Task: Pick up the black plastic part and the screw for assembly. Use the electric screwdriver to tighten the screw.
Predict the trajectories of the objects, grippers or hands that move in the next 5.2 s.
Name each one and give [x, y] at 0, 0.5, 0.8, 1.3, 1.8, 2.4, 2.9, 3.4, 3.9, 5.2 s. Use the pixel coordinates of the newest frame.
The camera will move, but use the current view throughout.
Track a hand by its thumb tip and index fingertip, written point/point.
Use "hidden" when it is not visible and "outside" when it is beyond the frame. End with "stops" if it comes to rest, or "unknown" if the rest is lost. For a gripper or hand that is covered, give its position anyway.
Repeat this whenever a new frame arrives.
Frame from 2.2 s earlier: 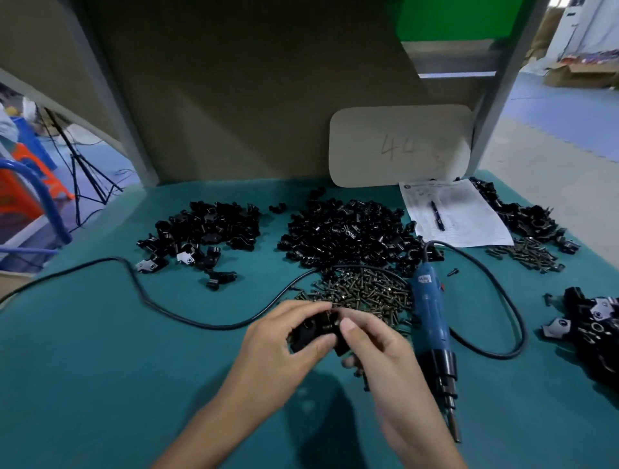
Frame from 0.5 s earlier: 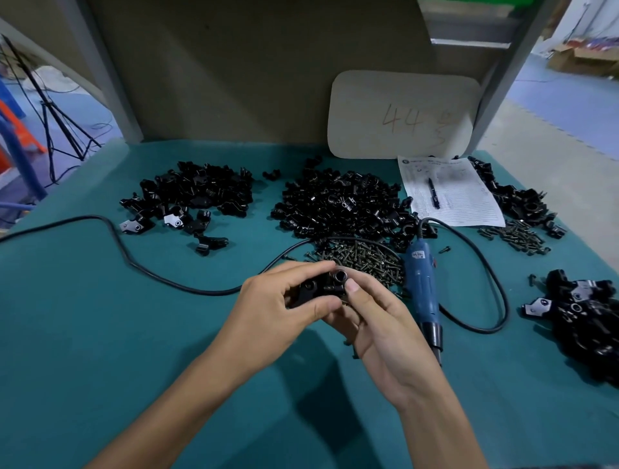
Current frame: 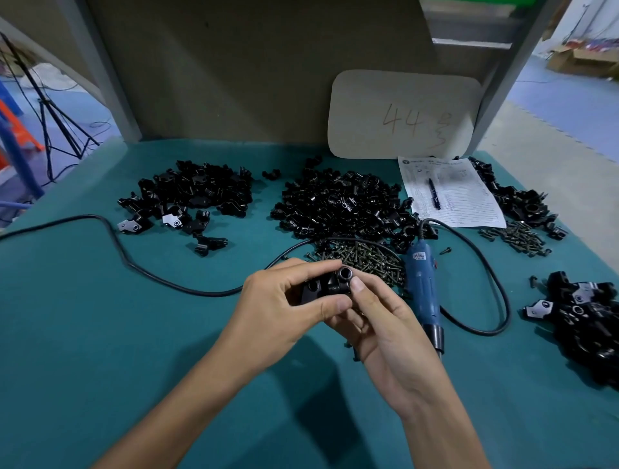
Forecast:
black plastic part: [323, 285] [324, 286] [319, 291] [291, 273] [295, 276] [308, 282] [306, 285] [307, 288] [303, 291] [331, 310]
blue electric screwdriver: [425, 294] [425, 294] [425, 294] [425, 294] [425, 294] [425, 294] [425, 294] [425, 294] [459, 291] hidden
dark metal screw: [356, 357] [356, 357] [355, 341] [352, 313] [349, 282] [339, 282] [334, 286] [328, 292] [328, 292] hidden
left hand: [348, 300]/[343, 257] [351, 301]/[347, 258] [345, 307]/[344, 268] [316, 282]/[311, 251] [320, 283]/[314, 254] [330, 294]/[327, 263] [331, 297]/[328, 262] [336, 301]/[330, 268] [330, 303]/[324, 269] [352, 329]/[345, 303]
right hand: [351, 283]/[334, 270] [351, 283]/[334, 274] [345, 288]/[329, 282] [344, 357]/[367, 352] [351, 280]/[352, 287] [346, 285]/[335, 270] [342, 283]/[333, 289] [365, 270]/[366, 295] [444, 280]/[444, 281] unknown

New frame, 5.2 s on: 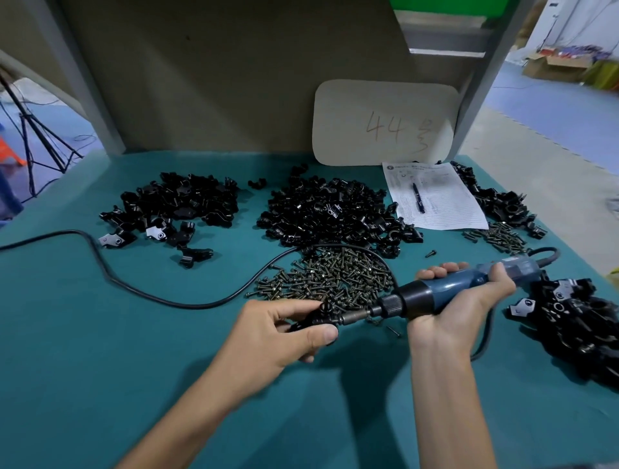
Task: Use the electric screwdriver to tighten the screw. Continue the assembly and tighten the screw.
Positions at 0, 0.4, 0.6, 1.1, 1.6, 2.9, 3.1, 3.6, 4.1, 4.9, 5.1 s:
black plastic part: [315, 318] [315, 320] [313, 320] [311, 324] [320, 322] [318, 326] [318, 326] [298, 316] [312, 299] [323, 301] [326, 297]
blue electric screwdriver: hidden hidden hidden [448, 290] [450, 275] [453, 276] [453, 276] [485, 281] [446, 305] stops
left hand: [337, 336]/[329, 310] [339, 332]/[333, 300] [340, 332]/[334, 296] [337, 333]/[329, 304] [342, 333]/[335, 314] [344, 338]/[336, 309] [346, 337]/[335, 308] [325, 326]/[312, 294] [343, 312]/[335, 272] [356, 312]/[351, 268] [356, 311]/[355, 257]

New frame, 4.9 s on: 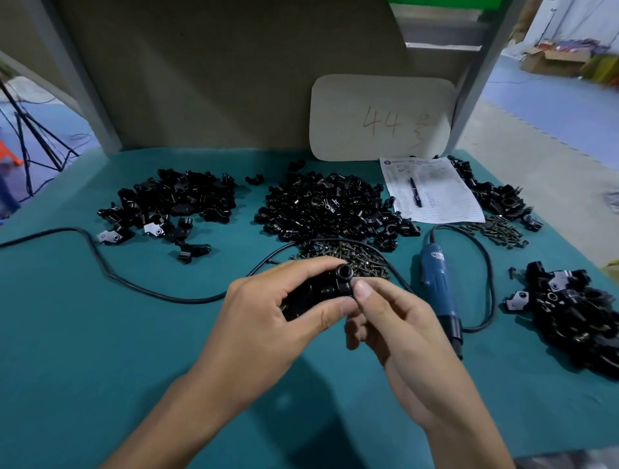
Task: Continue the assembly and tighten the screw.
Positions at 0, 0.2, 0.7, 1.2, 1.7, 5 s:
dark metal screw: hidden hidden hidden [363, 280] [377, 281] hidden
left hand: [351, 301]/[346, 258] [351, 300]/[350, 247] [354, 301]/[352, 249] [349, 298]/[356, 255] [350, 298]/[352, 258] [335, 297]/[340, 274]
right hand: [357, 286]/[341, 294] [349, 280]/[347, 287] [364, 283]/[346, 279] [380, 293]/[356, 261] [406, 286]/[384, 263] unknown

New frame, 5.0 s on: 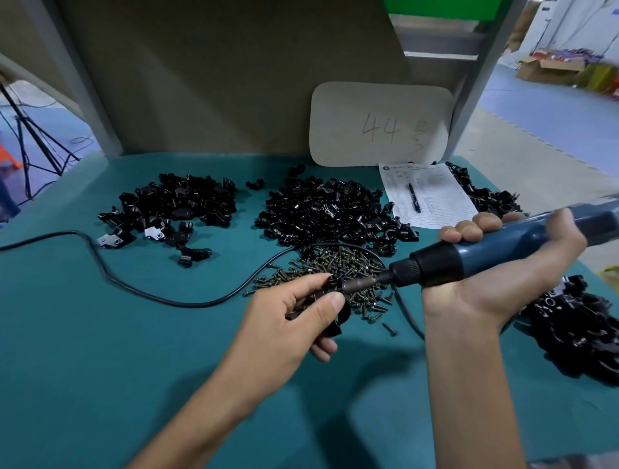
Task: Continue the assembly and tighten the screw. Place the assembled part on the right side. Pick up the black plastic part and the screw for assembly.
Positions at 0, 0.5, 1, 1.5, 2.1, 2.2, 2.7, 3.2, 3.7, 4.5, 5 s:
black plastic part: [322, 305] [324, 301] [315, 305] [313, 309] [315, 311] [314, 314] [282, 313] [288, 297] [289, 290] [331, 276] [325, 272]
blue electric screwdriver: hidden hidden [465, 228] [444, 229] [439, 229] [437, 228] [433, 271] [448, 295] [450, 302] [435, 276] [435, 276]
left hand: [336, 301]/[341, 278] [341, 305]/[336, 274] [311, 264]/[327, 277] [310, 268]/[331, 291] [320, 270]/[331, 292] [319, 272]/[331, 293] [282, 280]/[299, 293] [295, 270]/[303, 283] [293, 268]/[301, 278] [343, 290]/[342, 262] [344, 285]/[342, 244]

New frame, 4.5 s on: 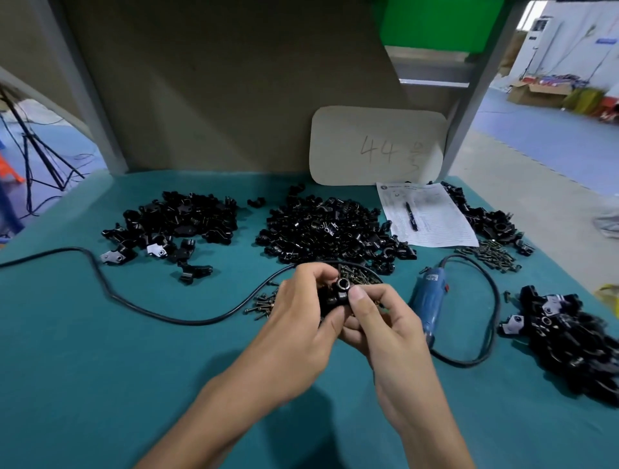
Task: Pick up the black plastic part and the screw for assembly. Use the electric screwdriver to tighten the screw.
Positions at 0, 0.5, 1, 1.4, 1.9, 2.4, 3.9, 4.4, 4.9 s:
black plastic part: [332, 295] [326, 292] [326, 287] [330, 285] [341, 293] [338, 296] [296, 227] [328, 255] [327, 285]
blue electric screwdriver: [427, 308] [427, 308] [427, 308] [427, 308] [427, 308] hidden [444, 282] [458, 267] [472, 253]
left hand: [343, 309]/[342, 282] [344, 304]/[342, 264] [347, 299]/[349, 269] [353, 295]/[353, 265] [358, 305]/[365, 273] [361, 308]/[364, 262] [315, 221]/[306, 197] [336, 267]/[335, 233] [339, 304]/[332, 282]
right hand: [353, 295]/[344, 302] [357, 293]/[349, 288] [361, 290]/[353, 283] [368, 289]/[361, 274] [375, 294]/[366, 291] [380, 303]/[370, 280] [440, 242]/[465, 215] unknown

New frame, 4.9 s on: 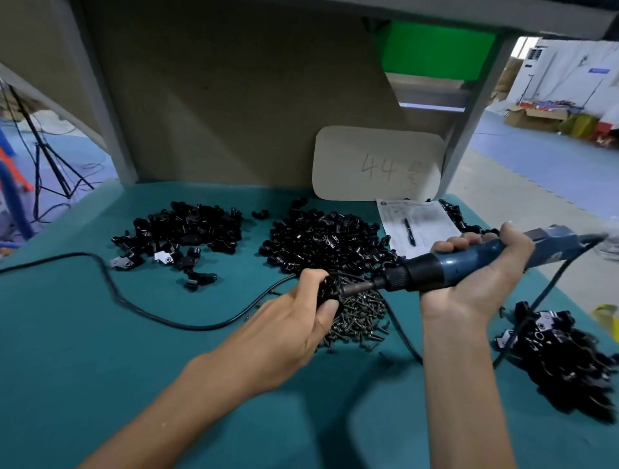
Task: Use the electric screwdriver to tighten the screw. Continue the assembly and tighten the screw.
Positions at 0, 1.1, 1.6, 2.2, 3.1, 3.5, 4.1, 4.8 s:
black plastic part: [328, 291] [318, 314] [324, 317] [318, 312] [334, 317] [324, 308] [301, 319] [315, 299]
blue electric screwdriver: [464, 265] [425, 274] [433, 272] [443, 317] [421, 327] stops
left hand: [339, 308]/[333, 289] [330, 321]/[320, 311] [329, 322]/[318, 313] [330, 317]/[315, 308] [349, 328]/[330, 312] [343, 315]/[335, 299] [317, 319]/[306, 309] [330, 307]/[324, 288]
right hand: [493, 223]/[482, 238] [426, 243]/[429, 253] [425, 240]/[446, 256] [432, 290]/[467, 299] [351, 316]/[345, 314] [384, 308]/[382, 309] [341, 320]/[332, 316] [338, 308]/[337, 295]

